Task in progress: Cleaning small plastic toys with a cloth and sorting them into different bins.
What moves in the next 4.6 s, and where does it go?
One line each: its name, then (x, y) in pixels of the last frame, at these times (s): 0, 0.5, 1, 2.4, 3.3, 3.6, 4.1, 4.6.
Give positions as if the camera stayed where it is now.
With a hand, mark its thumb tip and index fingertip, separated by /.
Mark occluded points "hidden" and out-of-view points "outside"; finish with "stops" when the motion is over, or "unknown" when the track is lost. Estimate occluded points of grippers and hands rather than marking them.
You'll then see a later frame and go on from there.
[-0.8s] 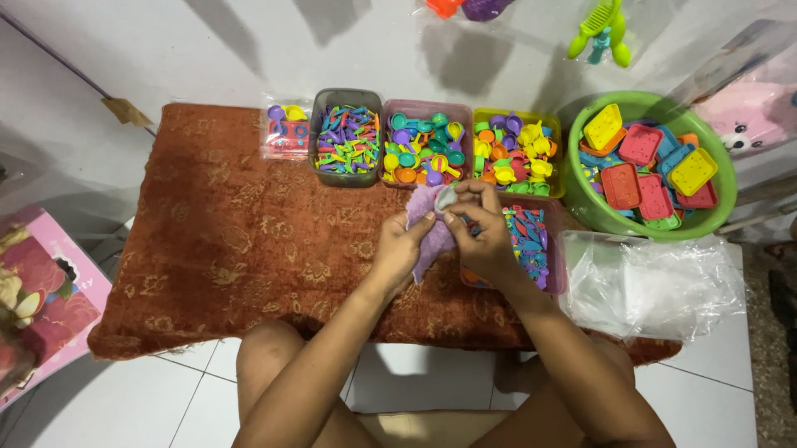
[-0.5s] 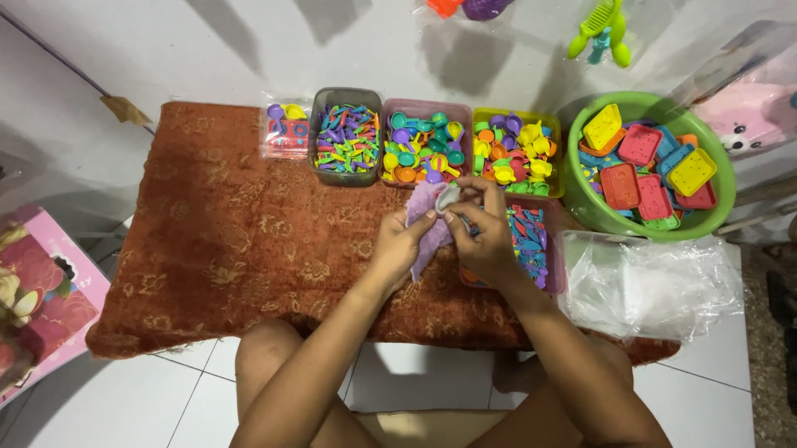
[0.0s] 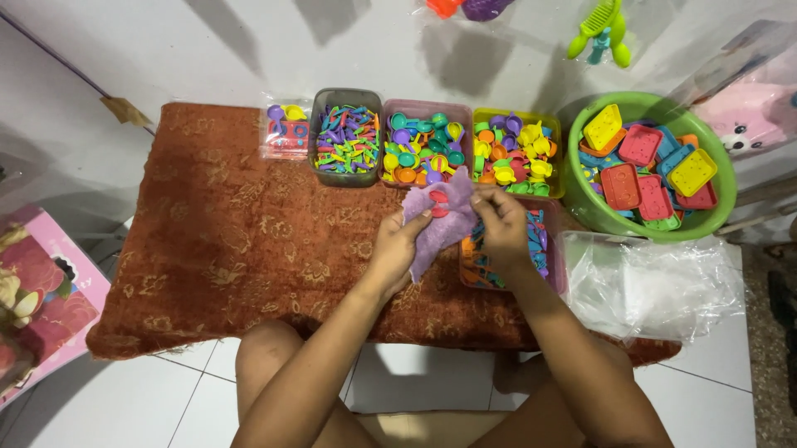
purple cloth: (438, 221) (431, 230) (432, 225) (411, 219) (399, 209) (384, 205) (396, 205) (395, 199)
small red plastic toy utensil: (438, 203) (439, 212) hidden (432, 201) (457, 202) (442, 218) (425, 242) (407, 267)
left hand: (431, 210)/(436, 213) (428, 215)/(435, 219) (420, 206)/(427, 221) (395, 191)/(404, 199) (384, 188)/(397, 195) (360, 179)/(368, 179) (369, 182)/(378, 178) (370, 185)/(382, 176)
right hand: (472, 198)/(467, 201) (444, 212)/(437, 212) (443, 220)/(437, 217) (435, 214)/(436, 209) (447, 208)/(455, 196) (437, 231)/(439, 215) (420, 246)/(424, 235) (495, 228)/(503, 222)

